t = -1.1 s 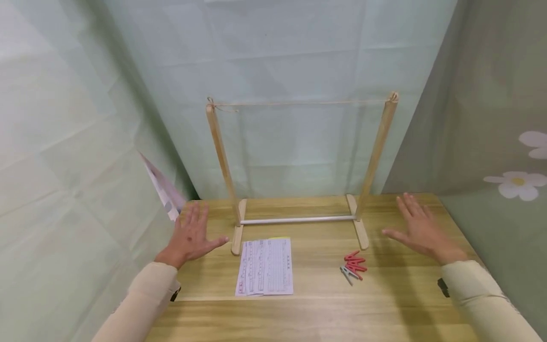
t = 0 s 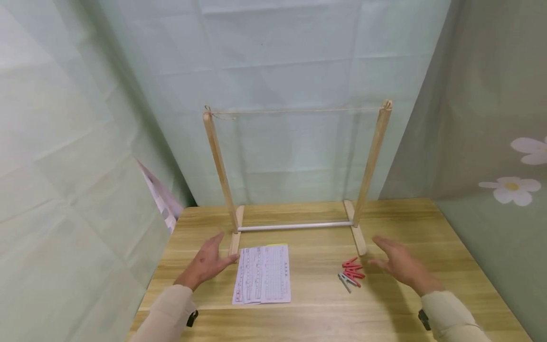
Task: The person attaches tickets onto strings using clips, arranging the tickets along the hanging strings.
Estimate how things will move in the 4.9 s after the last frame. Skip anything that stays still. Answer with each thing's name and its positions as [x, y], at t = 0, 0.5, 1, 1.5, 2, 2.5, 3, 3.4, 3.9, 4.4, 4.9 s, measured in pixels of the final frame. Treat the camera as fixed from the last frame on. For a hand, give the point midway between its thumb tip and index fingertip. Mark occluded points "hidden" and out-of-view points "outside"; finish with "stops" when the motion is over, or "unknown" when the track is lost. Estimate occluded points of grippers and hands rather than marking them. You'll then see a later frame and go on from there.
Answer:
left hand: [219, 245] [229, 255] [230, 260] [233, 264] [238, 265] [238, 264] [251, 262] [258, 264] [258, 265] [256, 266] [259, 261]
right hand: [364, 251] [357, 262] [351, 271] [344, 278] [340, 287] stops

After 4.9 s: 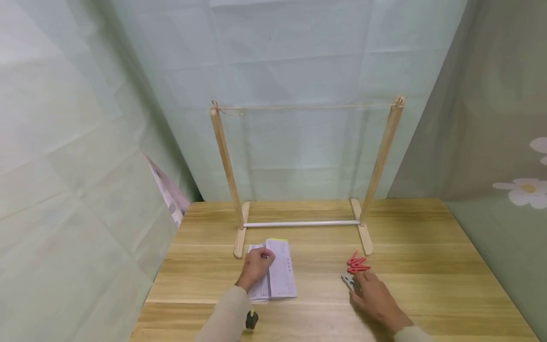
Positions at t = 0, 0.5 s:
white paper ticket: [281, 269] [277, 255]
gray plastic clip: [350, 283] [349, 261]
left hand: [264, 258] [263, 242]
right hand: [343, 287] [344, 266]

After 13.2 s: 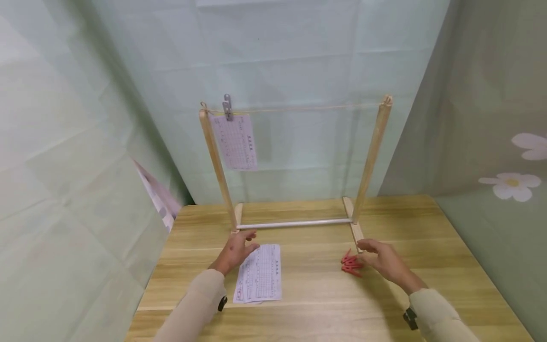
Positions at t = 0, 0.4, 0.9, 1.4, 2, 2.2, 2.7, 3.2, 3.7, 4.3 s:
white paper ticket: [268, 272] [268, 272] [268, 272] [268, 273] [272, 280] [272, 280] [272, 280] [280, 275] [285, 246] [276, 211]
red plastic clip: [351, 270] [351, 270] [351, 270] [351, 270] [352, 273] [352, 273] [349, 274] [347, 251] [344, 211] [336, 173]
left hand: [249, 239] [248, 244] [251, 249] [251, 249] [254, 251] [255, 250] [255, 251] [260, 248] [263, 226] [254, 186]
right hand: [349, 251] [350, 268] [349, 273] [347, 273] [348, 274] [349, 274] [347, 273] [346, 250] [341, 207] [332, 167]

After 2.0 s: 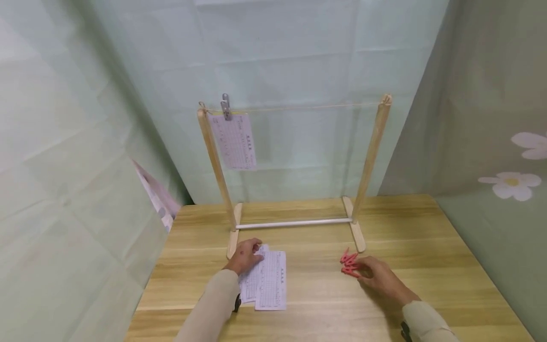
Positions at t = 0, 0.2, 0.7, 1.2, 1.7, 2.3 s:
white paper ticket: [271, 280] [271, 280] [271, 280] [280, 275] [284, 246] [275, 211]
red plastic clip: [351, 273] [352, 273] [349, 274] [346, 251] [343, 211] [335, 173]
left hand: [253, 250] [254, 250] [254, 251] [260, 248] [262, 226] [253, 186]
right hand: [348, 273] [349, 274] [347, 272] [345, 249] [340, 207] [331, 167]

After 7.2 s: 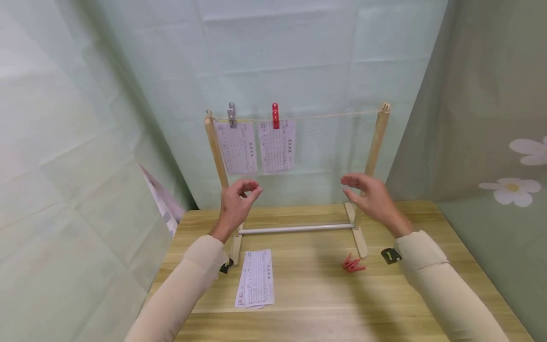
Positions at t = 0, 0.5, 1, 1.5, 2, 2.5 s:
left hand: [250, 187] [249, 216] [247, 239] [244, 248] [243, 250] [241, 252]
right hand: [335, 185] [346, 210] [354, 232] [356, 255] [355, 269] [354, 269]

